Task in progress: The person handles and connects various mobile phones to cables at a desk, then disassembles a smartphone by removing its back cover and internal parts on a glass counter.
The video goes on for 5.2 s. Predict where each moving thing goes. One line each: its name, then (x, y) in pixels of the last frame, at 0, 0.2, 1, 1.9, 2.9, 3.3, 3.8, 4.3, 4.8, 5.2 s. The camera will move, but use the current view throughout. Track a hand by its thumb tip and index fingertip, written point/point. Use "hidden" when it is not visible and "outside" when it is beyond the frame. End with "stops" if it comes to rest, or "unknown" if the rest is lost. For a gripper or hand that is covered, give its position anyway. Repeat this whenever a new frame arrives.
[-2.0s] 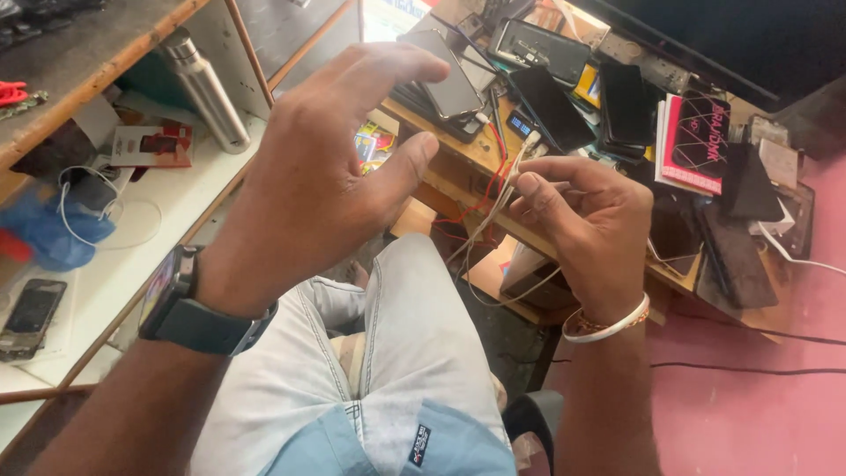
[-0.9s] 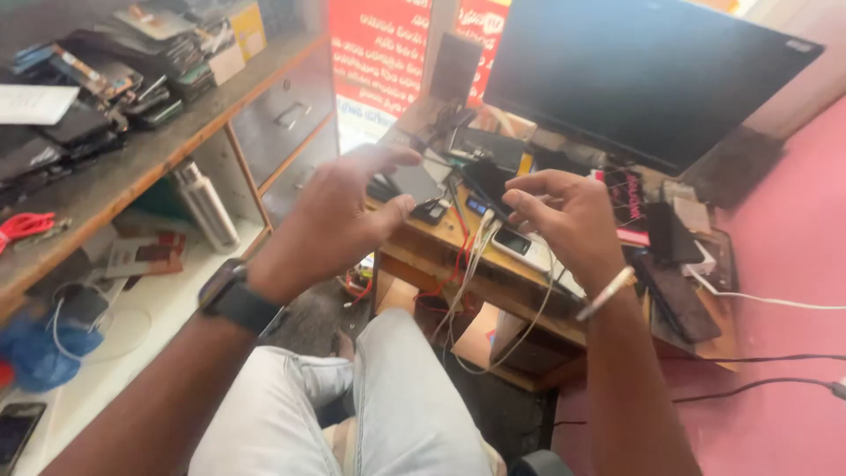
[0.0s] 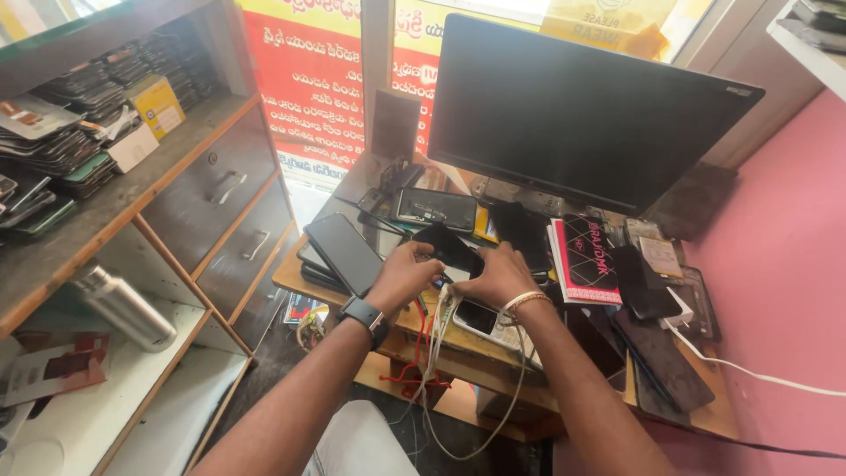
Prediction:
teal Redmi smartphone: (451, 249) (453, 247) (307, 342) (218, 469) outside outside outside outside outside outside
white charging cable: (463, 456) (463, 456) outside (401, 421) (395, 417) (392, 427) (374, 448) outside outside outside
left hand: (439, 265)/(430, 250) (426, 271)/(423, 262) (262, 344)/(321, 308) (174, 412)/(216, 382) outside/(167, 434) outside/(165, 445) outside/(182, 453) outside/(176, 438) (164, 470)/(182, 424) outside/(202, 458)
right hand: (454, 293)/(481, 258) (454, 290)/(481, 253) (313, 417)/(350, 306) outside outside/(358, 459) (403, 446)/(409, 429) (389, 459)/(392, 441) outside/(380, 472) (373, 468)/(372, 454) outside/(308, 461)

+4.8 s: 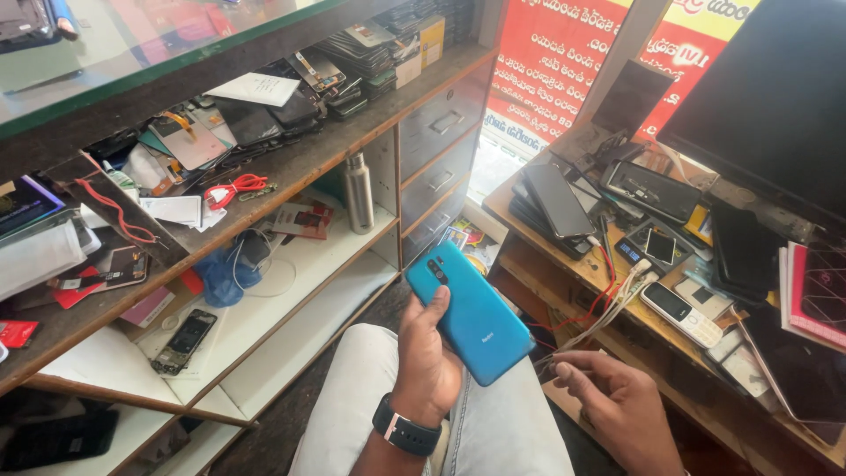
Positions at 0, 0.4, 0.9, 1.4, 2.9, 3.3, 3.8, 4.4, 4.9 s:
teal Redmi smartphone: (469, 312) (488, 341) (483, 353) (487, 353) (492, 358) (485, 358) (469, 348) (477, 347) (536, 290)
left hand: (442, 285)/(445, 265) (470, 307)/(479, 284) (460, 320)/(470, 308) (467, 323)/(481, 298) (471, 339)/(451, 292) (466, 342)/(447, 295) (436, 314)/(432, 291) (439, 305)/(448, 300) (520, 251)/(540, 247)
right hand: (564, 365)/(557, 359) (539, 343)/(520, 332) (514, 381)/(507, 369) (519, 382)/(509, 371) (510, 421)/(522, 389) (485, 427)/(483, 395) (542, 390)/(552, 361) (511, 412)/(523, 370) (591, 356)/(595, 309)

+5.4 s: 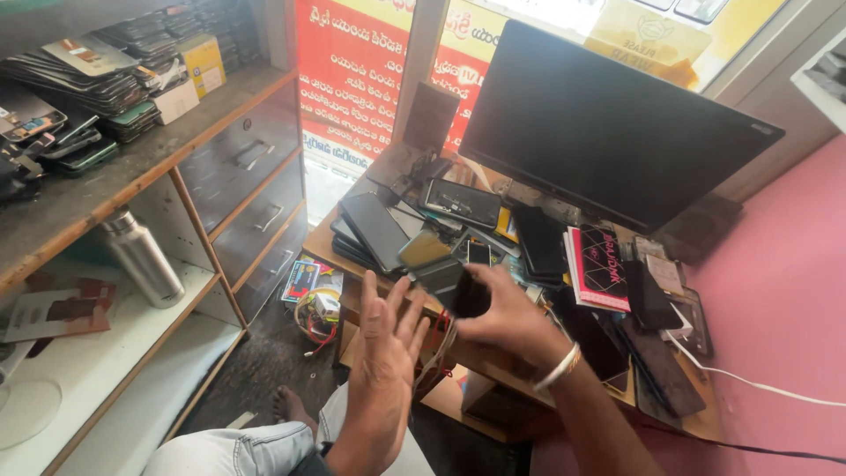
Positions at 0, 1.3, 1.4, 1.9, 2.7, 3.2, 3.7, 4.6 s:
teal Redmi smartphone: (444, 274) (478, 257) stops
left hand: (370, 308)/(376, 275) outside outside outside outside outside/(87, 425) (220, 373)/(241, 323) (409, 275)/(417, 255)
right hand: (457, 331)/(467, 271) (376, 388)/(366, 353) (382, 378)/(373, 348) outside (321, 467)/(311, 431) (388, 432)/(379, 397) (511, 262)/(520, 239) (478, 245)/(498, 220)

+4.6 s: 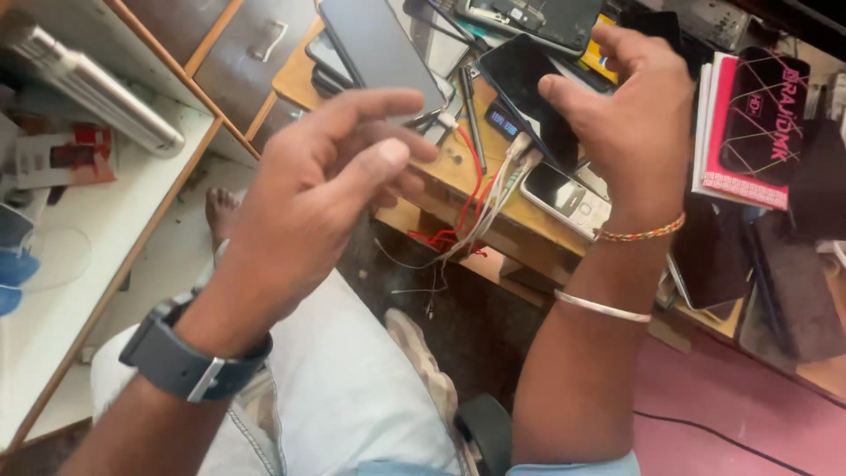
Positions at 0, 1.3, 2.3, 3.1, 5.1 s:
teal Redmi smartphone: (535, 99) (535, 99) (535, 99) (552, 97) outside
left hand: (392, 151)/(416, 107) (526, 89)/(557, 20) (478, 85)/(506, 17) (476, 94)/(506, 31) unknown
right hand: (545, 84)/(592, 31) (620, 76)/(648, 33) (607, 104)/(633, 69) (558, 146)/(617, 87) unknown

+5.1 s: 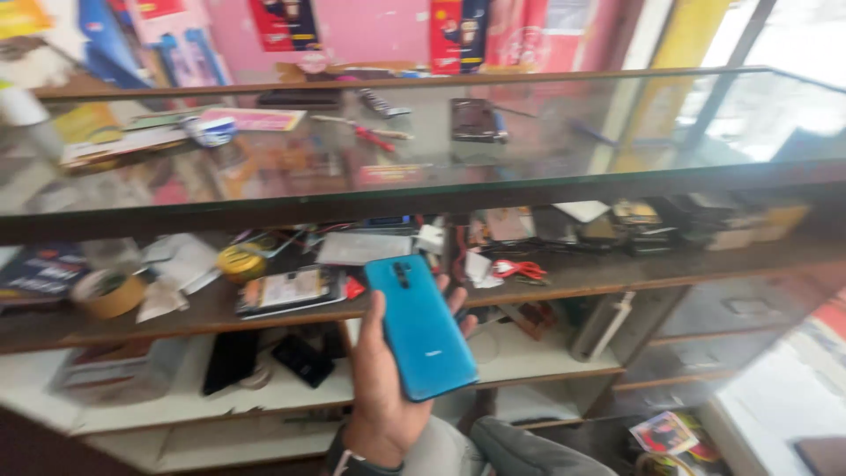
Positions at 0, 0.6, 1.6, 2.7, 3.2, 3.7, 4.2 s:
teal Redmi smartphone: (420, 327) (394, 290) (394, 274) (452, 338) (449, 335) (450, 338) (451, 329)
SIM ejector pin on red string: (461, 262) (461, 262) (463, 239) (474, 247) stops
left hand: (374, 286)/(425, 266) (385, 254)/(400, 244) (395, 250)/(415, 260) (446, 298)/(465, 307) (439, 300)/(470, 298) (440, 295)/(463, 295) (447, 290)/(452, 278)

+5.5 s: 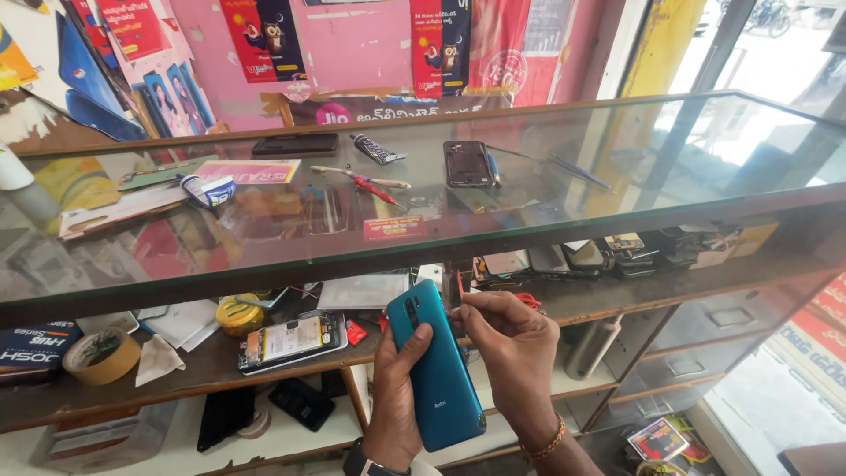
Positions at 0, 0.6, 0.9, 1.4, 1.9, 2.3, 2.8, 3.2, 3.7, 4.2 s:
teal Redmi smartphone: (435, 366) (437, 366) (436, 369) (391, 335) (312, 242) (318, 240) (316, 235) (318, 237) (285, 263) (306, 334)
SIM ejector pin on red string: (461, 287) (459, 281) (455, 285) (427, 298) (430, 307) (432, 314) stops
left hand: (425, 324)/(430, 310) (426, 327)/(424, 312) (426, 329)/(418, 315) (384, 293)/(367, 279) (313, 214)/(290, 193) (320, 209)/(307, 192) (322, 210)/(322, 196) (319, 210)/(316, 200) (276, 233)/(261, 220) (255, 327)/(257, 300)
right hand: (466, 308)/(464, 296) (463, 312)/(461, 298) (458, 316)/(456, 305) (444, 295)/(446, 289) (343, 200)/(340, 208) (353, 194)/(356, 204) (359, 196)/(355, 198) (352, 197)/(350, 205) (351, 201)/(348, 197) (350, 348)/(353, 314)

